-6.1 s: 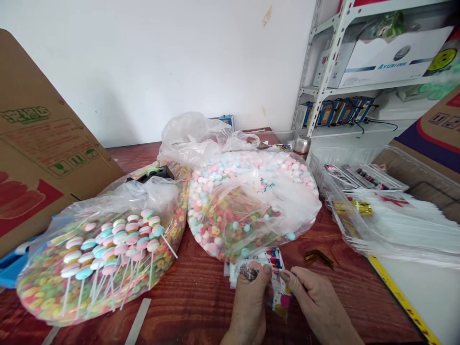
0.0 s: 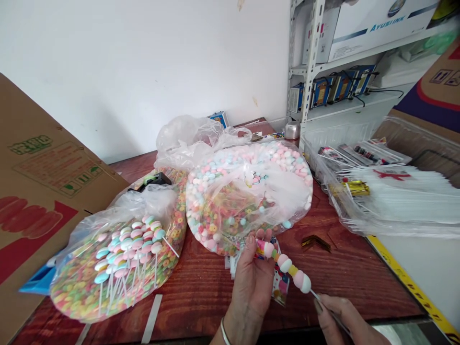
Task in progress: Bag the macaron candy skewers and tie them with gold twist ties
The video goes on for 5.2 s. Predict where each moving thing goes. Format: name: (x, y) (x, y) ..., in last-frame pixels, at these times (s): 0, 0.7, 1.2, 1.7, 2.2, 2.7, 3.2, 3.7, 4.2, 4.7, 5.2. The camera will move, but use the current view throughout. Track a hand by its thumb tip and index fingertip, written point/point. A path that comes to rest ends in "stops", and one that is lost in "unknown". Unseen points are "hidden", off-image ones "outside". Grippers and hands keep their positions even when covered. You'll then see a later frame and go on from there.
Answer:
printed clear candy sleeve: (250, 244) (257, 240) (250, 239) (254, 238) (261, 239) (255, 243) (259, 245) (266, 250) (267, 244) (270, 242) (272, 245)
macaron skewer with pink-white base: (285, 264) (280, 265) (278, 264) (277, 264) (277, 259) (275, 261) (276, 263) (274, 260) (270, 246) stops
left hand: (255, 237)/(252, 232) (273, 245)/(281, 250) (257, 234)/(261, 235) (256, 233)/(266, 239) (266, 238)/(276, 245) (256, 230)/(259, 225) (261, 232)/(264, 238) (266, 238)/(274, 243) (286, 254)/(298, 258) (288, 264)/(289, 247) (287, 262)/(289, 252)

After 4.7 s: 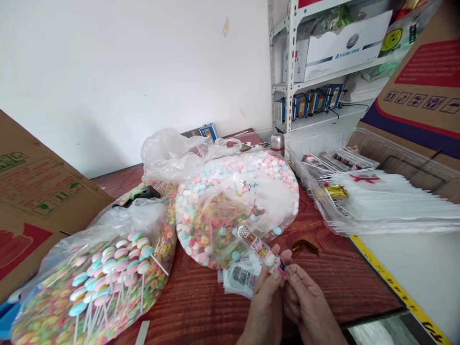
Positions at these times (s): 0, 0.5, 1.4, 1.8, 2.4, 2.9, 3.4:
printed clear candy sleeve: (262, 251) (264, 254) (240, 245) (278, 246) (279, 246) (275, 242) (274, 241)
macaron skewer with pink-white base: (263, 252) (264, 255) (239, 243) (280, 245) (281, 245) (275, 239) (275, 238)
gold twist tie: hidden hidden hidden (300, 245) (270, 262) stops
left hand: (279, 271)/(280, 255) (278, 269)/(280, 259) (250, 259)/(252, 259) (258, 256)/(268, 255) (263, 261)/(269, 258) (270, 261)/(275, 258) (271, 261)/(279, 255)
right hand: (285, 269)/(282, 279) (278, 277)/(275, 282) (324, 241)/(323, 243) (305, 263)/(302, 266) (273, 266)/(272, 273) (276, 261)/(274, 268) (277, 266)/(272, 267)

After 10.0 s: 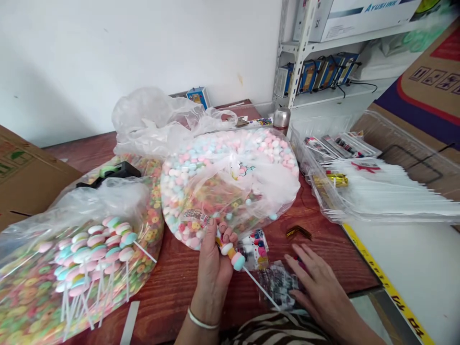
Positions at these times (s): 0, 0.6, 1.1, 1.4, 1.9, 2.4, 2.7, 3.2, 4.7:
macaron skewer with blue base: (227, 248) (216, 259) (219, 246) (223, 244) (217, 241) (178, 280) (196, 271) (196, 272) (209, 238)
printed clear candy sleeve: (203, 222) (198, 225) (196, 226) (197, 225) (200, 223) (161, 254) (182, 244) (184, 240) (197, 212)
stack of printed candy sleeves: (273, 276) (236, 268) (239, 271) (247, 251) (258, 258) (247, 262) (247, 261) (249, 265) (246, 237)
left hand: (216, 220)/(218, 222) (212, 229)/(213, 230) (204, 221)/(208, 225) (208, 222)/(215, 224) (210, 222)/(216, 224) (175, 261)/(181, 260) (194, 253)/(201, 255) (201, 253)/(205, 258) (212, 224)/(218, 221)
right hand: (294, 285)/(287, 262) (233, 250)/(233, 245) (248, 285)/(242, 272) (250, 273)/(245, 275) (263, 276)/(259, 262) (252, 242)/(246, 232) (246, 228)/(244, 232) (259, 253)/(252, 246) (232, 248)/(230, 239)

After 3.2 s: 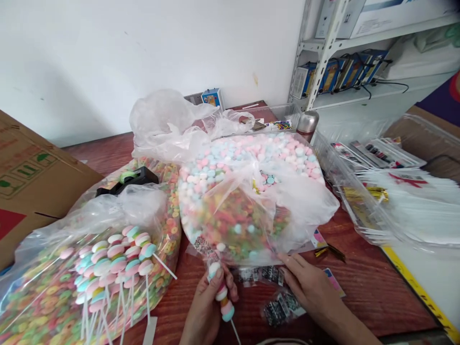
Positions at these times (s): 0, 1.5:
macaron skewer with blue base: (221, 291) (234, 253)
printed clear candy sleeve: (207, 253) (220, 223)
stack of printed candy sleeves: (277, 286) (271, 252)
left hand: (226, 269)/(230, 275) (238, 238)/(241, 233)
right hand: (288, 272)/(278, 263) (255, 263)/(252, 253)

